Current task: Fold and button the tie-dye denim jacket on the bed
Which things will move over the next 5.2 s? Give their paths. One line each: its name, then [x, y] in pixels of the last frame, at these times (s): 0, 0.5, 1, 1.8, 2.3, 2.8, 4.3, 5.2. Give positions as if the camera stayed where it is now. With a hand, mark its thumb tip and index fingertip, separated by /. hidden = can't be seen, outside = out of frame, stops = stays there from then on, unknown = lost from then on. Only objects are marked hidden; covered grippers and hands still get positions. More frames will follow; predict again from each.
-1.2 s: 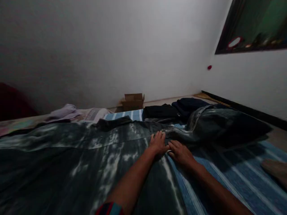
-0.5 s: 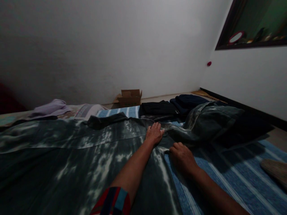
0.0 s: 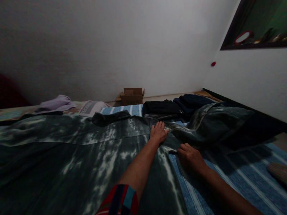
green tie-dye denim jacket: [110, 158] [110, 158] [110, 160] [110, 155] [110, 154] [111, 155] [112, 151] [112, 153]
left hand: [168, 129]/[164, 123] [167, 129]/[164, 123] [168, 129]/[164, 123] [167, 130]/[164, 125] [176, 136]/[168, 128] [177, 136]/[170, 128] [173, 136]/[167, 126] [174, 134]/[164, 123]
right hand: [181, 152]/[179, 157] [168, 141]/[166, 139] [169, 154]/[176, 141] [180, 148]/[177, 146] [179, 125]/[180, 126] [183, 118]/[183, 117] [166, 127]/[164, 125] [172, 133]/[176, 127]

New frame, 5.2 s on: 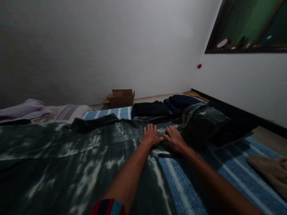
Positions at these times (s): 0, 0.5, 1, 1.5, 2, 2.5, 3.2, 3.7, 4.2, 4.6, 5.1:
green tie-dye denim jacket: [96, 164] [95, 162] [101, 158] [102, 156] [101, 154] [103, 167] [86, 181] [88, 180] [74, 183] [73, 191] outside
left hand: [165, 136]/[155, 125] [165, 132]/[156, 126] [164, 123]/[165, 122] [166, 122]/[167, 122] [163, 119]/[166, 119] [140, 116]/[140, 115] [124, 129]/[122, 128] [124, 128]/[122, 126] [128, 144]/[123, 148] [127, 149]/[124, 147] [81, 187]/[76, 189]
right hand: [163, 136]/[166, 129] [168, 156]/[169, 145] [182, 150]/[179, 153] [182, 149]/[178, 152] [182, 147]/[178, 150] [153, 168]/[149, 174] [123, 195]/[123, 203] [176, 153]/[178, 147] [178, 149]/[180, 142] [181, 146]/[182, 140] [162, 171]/[159, 161]

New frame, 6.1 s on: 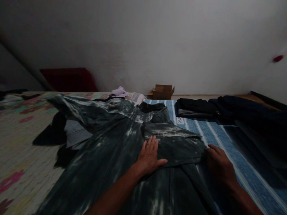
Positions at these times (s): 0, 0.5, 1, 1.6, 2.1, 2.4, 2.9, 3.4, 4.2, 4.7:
green tie-dye denim jacket: [132, 149] [130, 147] [131, 146] [135, 142] [135, 143] [135, 140] [134, 143] [134, 146] stops
left hand: [166, 160]/[158, 141] [158, 157]/[153, 139] [165, 156]/[155, 137] [167, 146]/[158, 133] [166, 145]/[159, 132] [165, 145]/[158, 132] [169, 144]/[160, 131] [169, 140]/[163, 128] [152, 132]/[146, 126] [148, 130]/[144, 130]
right hand: [206, 153]/[202, 149] [149, 172]/[154, 148] [169, 157]/[175, 142] [169, 144]/[173, 133] [169, 141]/[175, 129] [166, 142]/[170, 131] [181, 140]/[186, 132] [175, 152]/[180, 140] [198, 138]/[203, 133] [195, 135]/[195, 137]

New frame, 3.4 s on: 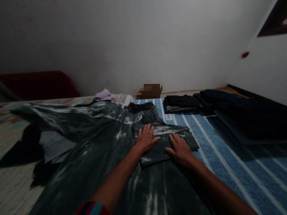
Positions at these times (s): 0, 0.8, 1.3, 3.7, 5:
green tie-dye denim jacket: [126, 149] [124, 148] [125, 150] [137, 145] [134, 145]
left hand: [160, 138]/[153, 128] [143, 133]/[136, 128] [139, 131]/[135, 132] [196, 141]/[192, 131] [159, 142]/[154, 145]
right hand: [166, 148]/[170, 137] [186, 132]/[191, 127] [183, 130]/[183, 132] unknown

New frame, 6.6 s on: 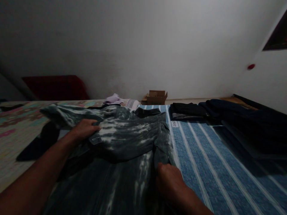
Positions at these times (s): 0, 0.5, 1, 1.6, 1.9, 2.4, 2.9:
green tie-dye denim jacket: [123, 152] [123, 154] [125, 156] [126, 162] [125, 164] [124, 169] [123, 169]
left hand: [99, 127]/[99, 128] [98, 127]/[96, 127] [127, 134]/[127, 128] [160, 208]/[159, 210] outside/[169, 214] outside/[170, 212] outside/[164, 204]
right hand: [162, 178]/[158, 174] [152, 181]/[148, 172] [145, 187]/[143, 183] outside outside/[181, 214] outside outside

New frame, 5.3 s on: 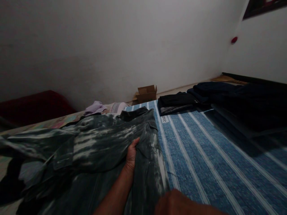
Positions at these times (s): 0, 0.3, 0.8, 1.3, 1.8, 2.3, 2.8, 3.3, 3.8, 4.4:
green tie-dye denim jacket: [105, 164] [105, 161] [105, 161] [104, 159] [103, 165] [103, 174] [104, 181] [105, 183] [105, 180] [106, 177]
left hand: [142, 138]/[147, 136] [140, 138]/[145, 134] [139, 141]/[141, 138] [140, 142]/[143, 140] [142, 148]/[140, 147] [140, 174]/[136, 165] [138, 184]/[136, 177] [137, 185]/[138, 177] [139, 186]/[140, 181] [156, 150]/[154, 144]
right hand: [150, 202]/[151, 201] [147, 152]/[147, 142] [139, 155]/[140, 139] [138, 155]/[139, 140] [138, 157]/[140, 142] [138, 172]/[141, 155] [139, 209]/[141, 180] outside outside outside

